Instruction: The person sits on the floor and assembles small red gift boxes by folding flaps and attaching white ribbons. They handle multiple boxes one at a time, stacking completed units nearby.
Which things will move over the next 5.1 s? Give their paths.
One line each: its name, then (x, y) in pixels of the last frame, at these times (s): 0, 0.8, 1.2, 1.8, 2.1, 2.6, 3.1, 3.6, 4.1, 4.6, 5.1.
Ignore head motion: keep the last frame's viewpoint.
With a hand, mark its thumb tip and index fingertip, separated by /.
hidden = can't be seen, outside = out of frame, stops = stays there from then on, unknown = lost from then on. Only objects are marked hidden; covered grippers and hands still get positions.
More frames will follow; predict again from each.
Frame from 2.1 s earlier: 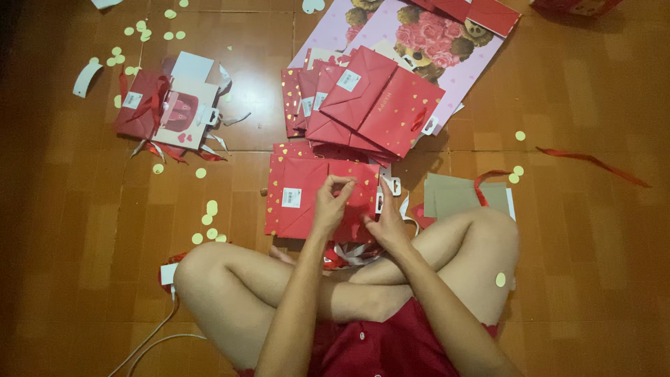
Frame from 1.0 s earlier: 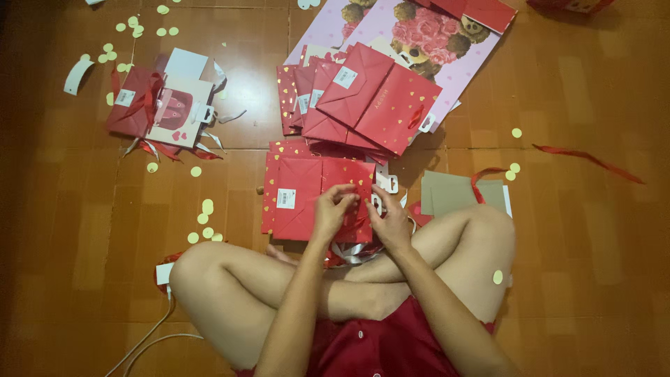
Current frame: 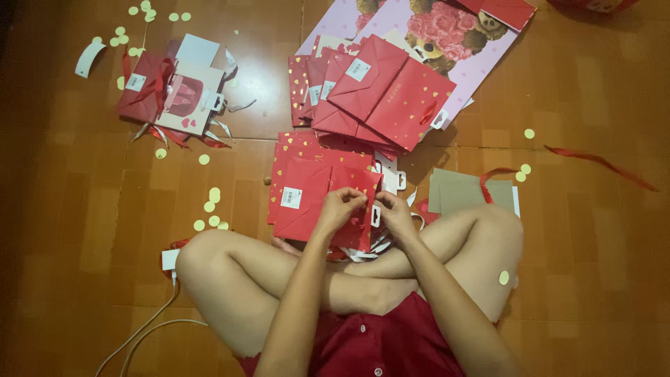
red gift bag with gold hearts: (327, 203) (331, 202) (331, 204) (331, 197) (339, 189) (357, 193) (353, 185) (388, 99) (371, 106) stops
red gift bag with gold hearts: hidden hidden hidden hidden (301, 187) (301, 187) (301, 187) (301, 187) (322, 185) (318, 188) (317, 188)
red ribbon: (367, 214) (405, 182) (406, 184) (364, 197) (372, 194) (356, 183) (368, 181) (437, 110) (407, 128) stops
left hand: (365, 196)/(366, 197) (354, 186)/(364, 190) (382, 230)/(364, 201) (367, 209)/(356, 181) (370, 218)/(362, 188) (352, 205)/(343, 177) (347, 198)/(341, 177) (354, 194)/(349, 178) (367, 219)/(351, 183) (360, 207)/(355, 180) (357, 198)/(353, 175)
right hand: (369, 198)/(367, 199) (440, 178)/(436, 177) (438, 178)/(434, 178) (376, 207)/(374, 192) (364, 213)/(356, 199) (417, 190)/(414, 170) (378, 202)/(383, 179) (435, 131)/(466, 122) (386, 203)/(384, 201) (353, 239)/(351, 236) (342, 254)/(347, 250)

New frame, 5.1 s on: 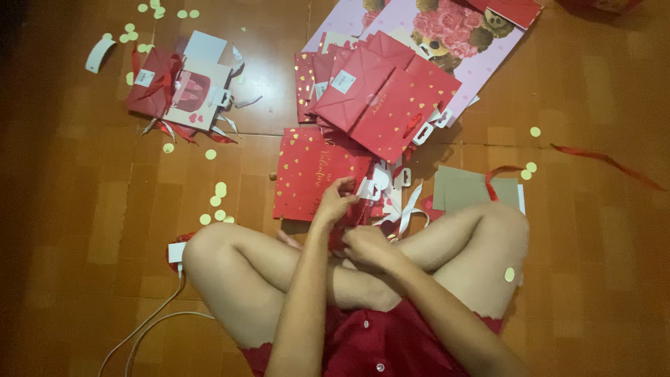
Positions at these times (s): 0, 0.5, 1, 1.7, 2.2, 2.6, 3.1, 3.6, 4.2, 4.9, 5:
red ribbon: hidden (389, 205) (388, 198) (398, 206) (396, 202) (391, 216) (368, 226) (362, 215) (371, 236) (365, 232) (364, 232)
left hand: (361, 196)/(357, 173) (362, 197)/(358, 177) (361, 199)/(356, 180) (363, 198)/(356, 181) (364, 197)/(357, 181) (364, 197)/(358, 184) (358, 199)/(356, 194) (356, 199)/(357, 194) (336, 231)/(334, 234) (348, 197)/(346, 194) (348, 191)/(341, 178)
right hand: (345, 251)/(351, 247) (399, 200)/(395, 199) (403, 179)/(397, 181) (396, 186)/(402, 183) (391, 186)/(399, 185) (397, 178)/(393, 180) (366, 201)/(367, 198) (367, 202)/(368, 194) (364, 196)/(365, 193) stops

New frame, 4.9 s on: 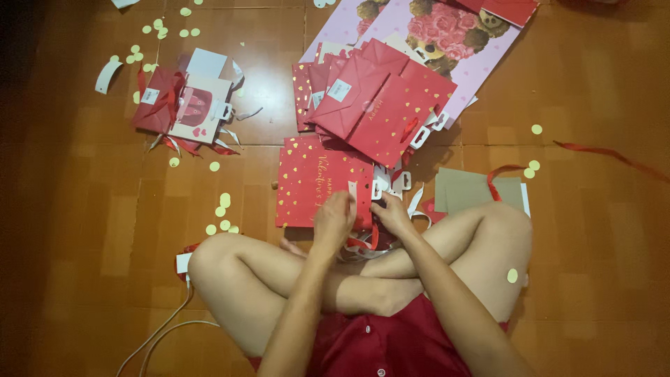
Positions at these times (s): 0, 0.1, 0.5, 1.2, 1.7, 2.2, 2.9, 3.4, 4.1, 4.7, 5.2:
red gift bag with gold hearts: (326, 188) (325, 188) (324, 189) (325, 189) (323, 190) (328, 189) (332, 192) (330, 192) (330, 200) stops
red ribbon: (370, 237) (369, 236) (371, 230) (372, 231) (370, 231) (371, 227) (348, 190) (348, 199) (372, 216) (370, 217) (369, 205)
left hand: (351, 202)/(350, 200) (351, 196)/(343, 183) (352, 210)/(358, 201) (354, 211)/(360, 203) (356, 202)/(354, 197) (363, 204)/(359, 203) (313, 173)/(314, 171) (324, 163)/(327, 163) (360, 190)/(357, 188) (368, 195)/(362, 195) (381, 204)/(361, 197)
right hand: (366, 201)/(367, 196) (365, 201)/(365, 195) (366, 203)/(366, 197) (369, 203)/(369, 196) (365, 204)/(366, 203) (381, 191)/(383, 183) (369, 209)/(367, 199) (377, 212)/(367, 208) (380, 207)/(376, 182) (389, 193)/(376, 192) (374, 200)/(374, 200)

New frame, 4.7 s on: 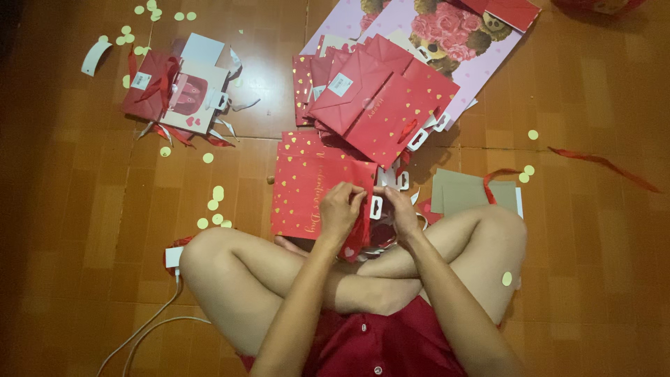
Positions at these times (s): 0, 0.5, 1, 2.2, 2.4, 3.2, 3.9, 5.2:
red gift bag with gold hearts: (322, 199) (327, 200) (330, 197) (361, 201) (366, 207) (362, 239) (358, 187) (325, 182)
red ribbon: (364, 215) (364, 203) (401, 179) (371, 248) (368, 255) hidden hidden hidden
left hand: (363, 193)/(357, 193) (376, 202)/(356, 195) (359, 189)/(350, 196) (359, 196)/(344, 204) (358, 205)/(344, 210) (381, 226)/(381, 229) (386, 203)/(367, 196) (351, 198)/(348, 195)
right hand: (384, 191)/(371, 190) (369, 198)/(369, 198) (426, 175)/(421, 175) (401, 229)/(394, 190) (425, 231)/(406, 201) (393, 240)/(403, 232) (400, 204)/(388, 205) (373, 239)/(377, 239)

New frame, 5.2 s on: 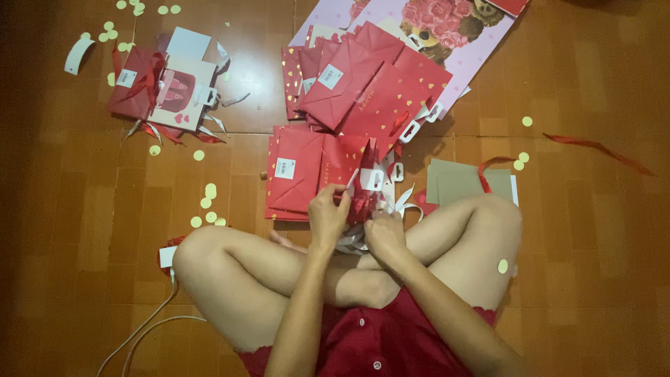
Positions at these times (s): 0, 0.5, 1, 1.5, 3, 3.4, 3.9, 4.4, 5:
red ribbon: (371, 209) (383, 203) (392, 201) hidden (380, 205) (362, 202) (357, 202) (358, 204) (364, 207)
white heart-shaped tag: hidden (385, 224) (397, 212) (364, 242) stops
right hand: (370, 231)/(374, 231) (406, 208)/(405, 205) (405, 195)/(401, 187) (449, 174)/(457, 175) (382, 189)/(380, 185) (362, 192)/(362, 187) (364, 195)/(362, 189) (362, 196)/(366, 195) (368, 186)/(377, 164)

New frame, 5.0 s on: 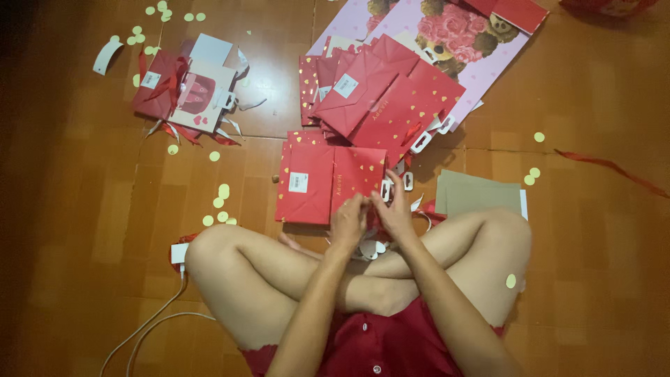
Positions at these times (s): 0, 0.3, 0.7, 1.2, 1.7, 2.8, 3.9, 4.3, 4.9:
red gift bag with gold hearts: (333, 186) (333, 189) (332, 190) (333, 193) (333, 195) (331, 193) (331, 197) (328, 199) (330, 202)
red ribbon: (372, 215) (367, 189) (358, 184) (353, 200) (353, 195) (375, 197) (371, 213) (368, 213) (363, 218)
left hand: (366, 204)/(363, 202) (354, 173)/(352, 175) (329, 160)/(330, 162) (322, 168)/(327, 170) (318, 162)/(321, 161) (384, 179)/(389, 170) (362, 191)/(350, 181) (364, 193)/(353, 183) (348, 177)/(361, 192)
right hand: (377, 194)/(386, 173) (375, 197)/(388, 169) (377, 202)/(368, 194) (378, 204)/(366, 202) (375, 193)/(369, 192) (366, 203)/(366, 202) (376, 203)/(376, 183) (379, 198)/(369, 191) (382, 189)/(382, 188)

